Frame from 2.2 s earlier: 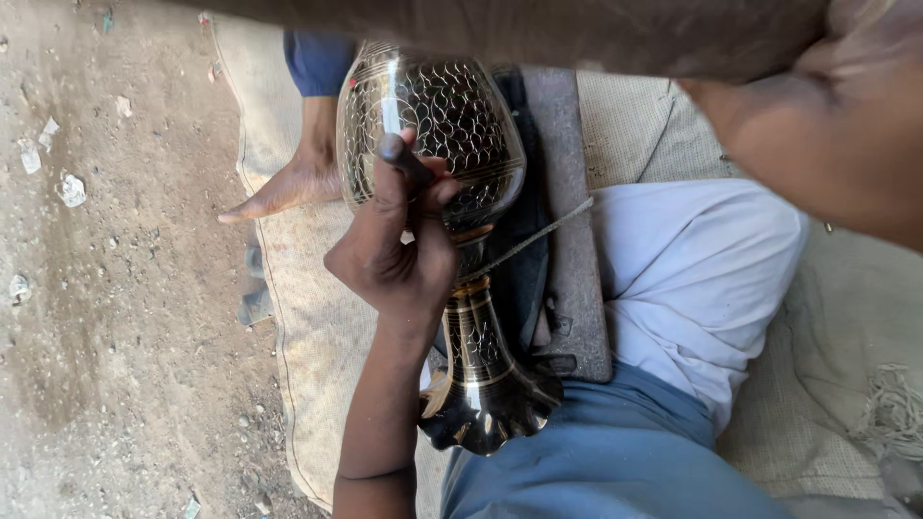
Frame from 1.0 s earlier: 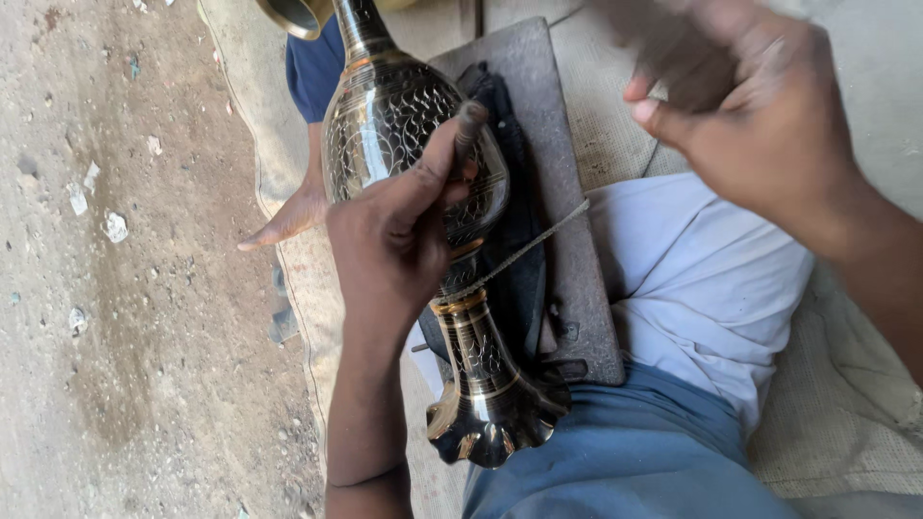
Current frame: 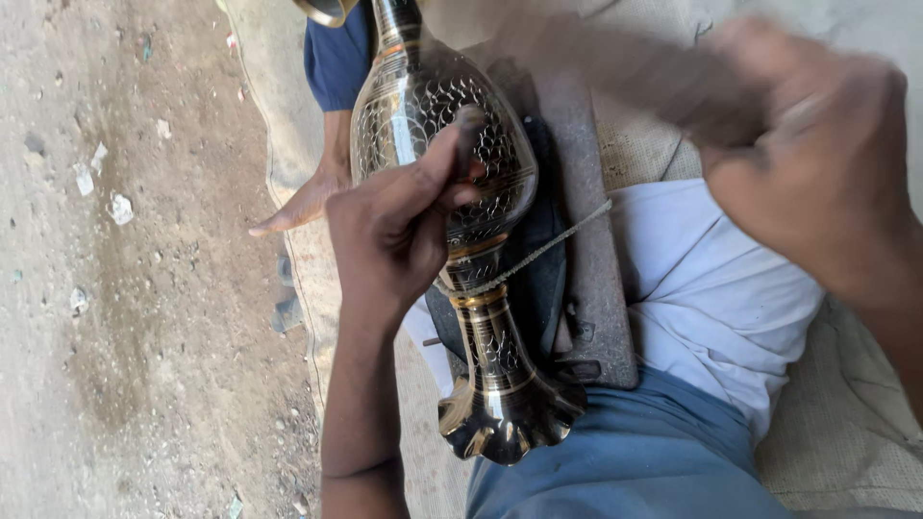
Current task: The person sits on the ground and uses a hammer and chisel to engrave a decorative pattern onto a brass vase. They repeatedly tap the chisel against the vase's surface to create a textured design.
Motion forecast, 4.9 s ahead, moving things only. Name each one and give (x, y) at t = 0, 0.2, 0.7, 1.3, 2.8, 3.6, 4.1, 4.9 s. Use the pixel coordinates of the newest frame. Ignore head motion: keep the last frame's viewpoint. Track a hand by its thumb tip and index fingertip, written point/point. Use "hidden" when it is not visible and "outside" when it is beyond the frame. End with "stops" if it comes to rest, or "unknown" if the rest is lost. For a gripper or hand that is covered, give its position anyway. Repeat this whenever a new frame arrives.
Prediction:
small metal chisel: (464, 143) (478, 139) (398, 169) (385, 257) (350, 302) (344, 180) (393, 194) (547, 173)
wooden mallet stick: (635, 72) (650, 76) (617, 168) (519, 460) (519, 419) (660, 246) (560, 121) (568, 159)
left hand: (455, 181)/(461, 131) (449, 182)/(481, 123) (424, 202)/(411, 165) (414, 248)/(397, 244) (362, 298)/(358, 279) (404, 217)/(345, 162) (437, 206)/(369, 184) (486, 199)/(554, 156)
right hand: (712, 125)/(695, 74) (694, 140)/(698, 79) (707, 231)/(696, 173) (570, 477)/(553, 418) (581, 422)/(561, 384) (621, 312)/(622, 291) (668, 163)/(639, 118) (601, 221)/(618, 177)

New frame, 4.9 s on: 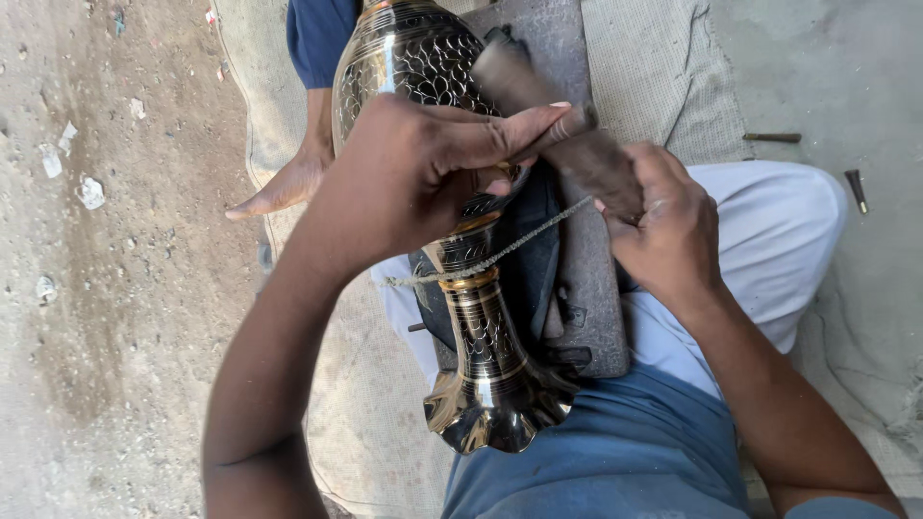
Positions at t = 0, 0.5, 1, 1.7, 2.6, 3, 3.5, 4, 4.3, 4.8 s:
small metal chisel: (548, 137) (554, 178) (517, 139) (403, 157) (546, 177) (542, 147) (536, 163) (465, 123) (393, 142) (437, 111)
wooden mallet stick: (565, 133) (637, 181) (789, 91) (563, 80) (780, 200) (667, 139) (794, 147) (600, 65) outside (587, 46)
left hand: (481, 167)/(557, 116) (511, 204)/(562, 172) (461, 172)/(513, 125) (438, 167)/(394, 136) (502, 202)/(546, 163) (504, 181)/(544, 131) (502, 181)/(544, 157) (447, 158)/(461, 102) (418, 163)/(375, 125) (438, 160)/(432, 114)
right hand: (598, 200)/(618, 152) (624, 206)/(659, 188) (674, 157)/(701, 112) (714, 132)/(705, 80) (650, 207)/(694, 181) (614, 216)/(641, 189) (634, 201)/(667, 170) (679, 131)/(685, 42) (651, 37)/(656, 32) (761, 54)/outside

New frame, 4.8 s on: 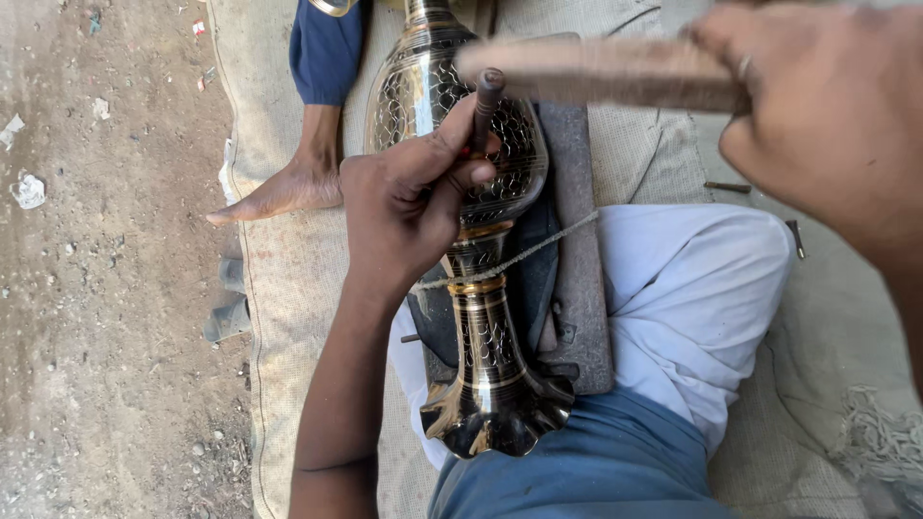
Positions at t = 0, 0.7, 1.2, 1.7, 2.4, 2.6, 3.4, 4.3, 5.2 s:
small metal chisel: (483, 114) (551, 164) (535, 119) (500, 123) (403, 151) (418, 113) (483, 117) (394, 157) (447, 146)
wooden mallet stick: (613, 75) (688, 166) (737, 98) (756, 55) (557, 31) (560, 11) (614, 152) hidden (695, 45)
left hand: (475, 160)/(481, 115) (507, 186)/(547, 150) (500, 164)/(542, 99) (469, 149)/(501, 109) (436, 167)/(387, 127) (428, 139)/(409, 89) (467, 165)/(480, 113) (426, 172)/(376, 135) (444, 176)/(446, 147)
right hand: (757, 94)/(719, 34) (667, 214)/(694, 194) (648, 195)/(679, 139) (674, 127)/(693, 84) (703, 37)/(685, 26) outside (645, 201)/(648, 172) (705, 44)/(677, 19) (737, 82)/(739, 71)

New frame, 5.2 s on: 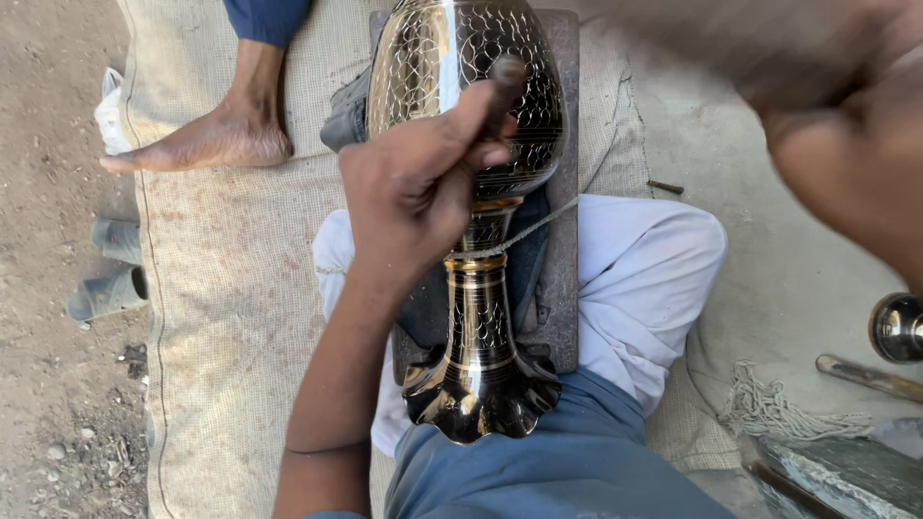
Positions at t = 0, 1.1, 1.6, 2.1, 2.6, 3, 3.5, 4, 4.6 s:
small metal chisel: (498, 104) (535, 107) (434, 126) (503, 113) (489, 94) (605, 118) (612, 139) (582, 117) (578, 156)
wooden mallet stick: (736, 40) (787, 78) (608, 48) (800, 63) (669, 90) (593, 153) (732, 156) (722, 131) (658, 164)
left hand: (481, 138)/(504, 103) (474, 142)/(522, 108) (449, 142)/(429, 102) (446, 154)/(492, 104) (478, 129)/(499, 58) (526, 145)/(631, 85) (535, 146)/(618, 118) (506, 142)/(589, 92) (476, 145)/(557, 158)
right hand: (769, 82)/(772, 72) (713, 131)/(714, 103) (768, 87)/(772, 62) (732, 120)/(775, 57) (690, 157)/(708, 121) (604, 216)/(623, 178) (635, 205)/(668, 172) (702, 163)/(739, 123) (649, 204)/(673, 180)

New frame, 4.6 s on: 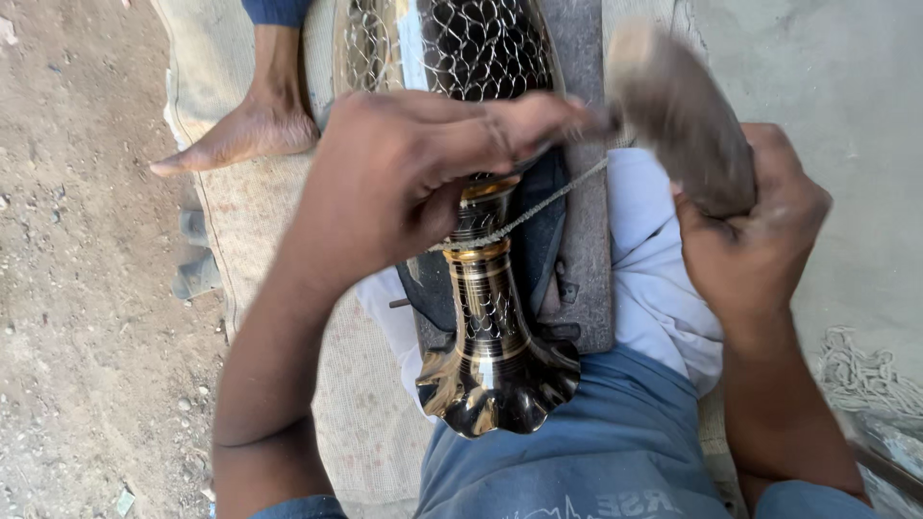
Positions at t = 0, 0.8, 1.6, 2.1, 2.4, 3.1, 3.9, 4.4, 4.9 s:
small metal chisel: (562, 133) (471, 89) (607, 106) (551, 87) (572, 113) (441, 140) (392, 284) (341, 233) (353, 49)
wooden mallet stick: (682, 123) (605, 11) (682, 117) (618, 106) (705, 103) (637, 70) (513, 398) (534, 361) (607, 256)
left hand: (444, 132)/(535, 139) (476, 104)/(475, 49) (546, 116)/(614, 82) (522, 126)/(564, 65) (505, 129)/(579, 89) (461, 131)/(427, 93) (418, 296)/(392, 255) (374, 261)/(337, 211) (442, 115)/(389, 39)
right hand: (673, 173)/(701, 141) (778, 95)/(777, 70) (650, 188)/(691, 135) (690, 158)/(688, 115) (755, 145)/(780, 117) (782, 122)/(788, 68) (591, 414)/(562, 358) (565, 384)/(549, 349) (599, 332)/(597, 289)

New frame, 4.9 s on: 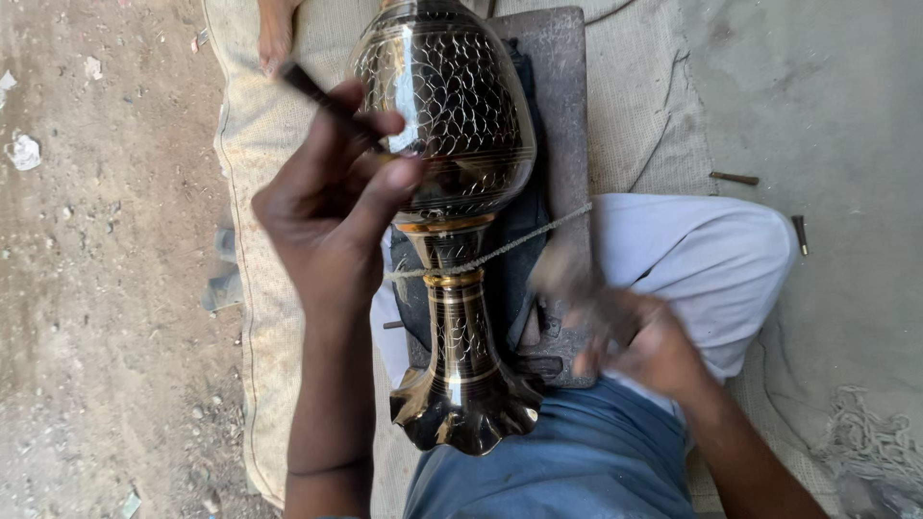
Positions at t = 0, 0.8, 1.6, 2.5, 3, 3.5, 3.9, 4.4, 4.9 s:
small metal chisel: (335, 108) (559, 107) (528, 91) (580, 170) (577, 159) (575, 168) (553, 134) (438, 144) (544, 128)
wooden mallet stick: (580, 291) (689, 89) (616, 100) (621, 203) (632, 168) (737, 183) (736, 149) (528, 88) (583, 137)
left hand: (408, 160)/(365, 101) (525, 135)/(589, 85) (519, 137)/(528, 112) (552, 180)/(579, 163) (535, 178)/(573, 148) (531, 182)/(573, 155) (512, 147)/(523, 158) (460, 157)/(431, 120) (503, 157)/(549, 110)
right hand: (568, 363)/(570, 323) (651, 155)/(684, 111) (689, 166)/(692, 138) (612, 230)/(645, 215) (606, 219)/(635, 203) (611, 224)/(642, 203) (653, 189)/(685, 146) (711, 115)/(728, 116) (638, 195)/(635, 162)

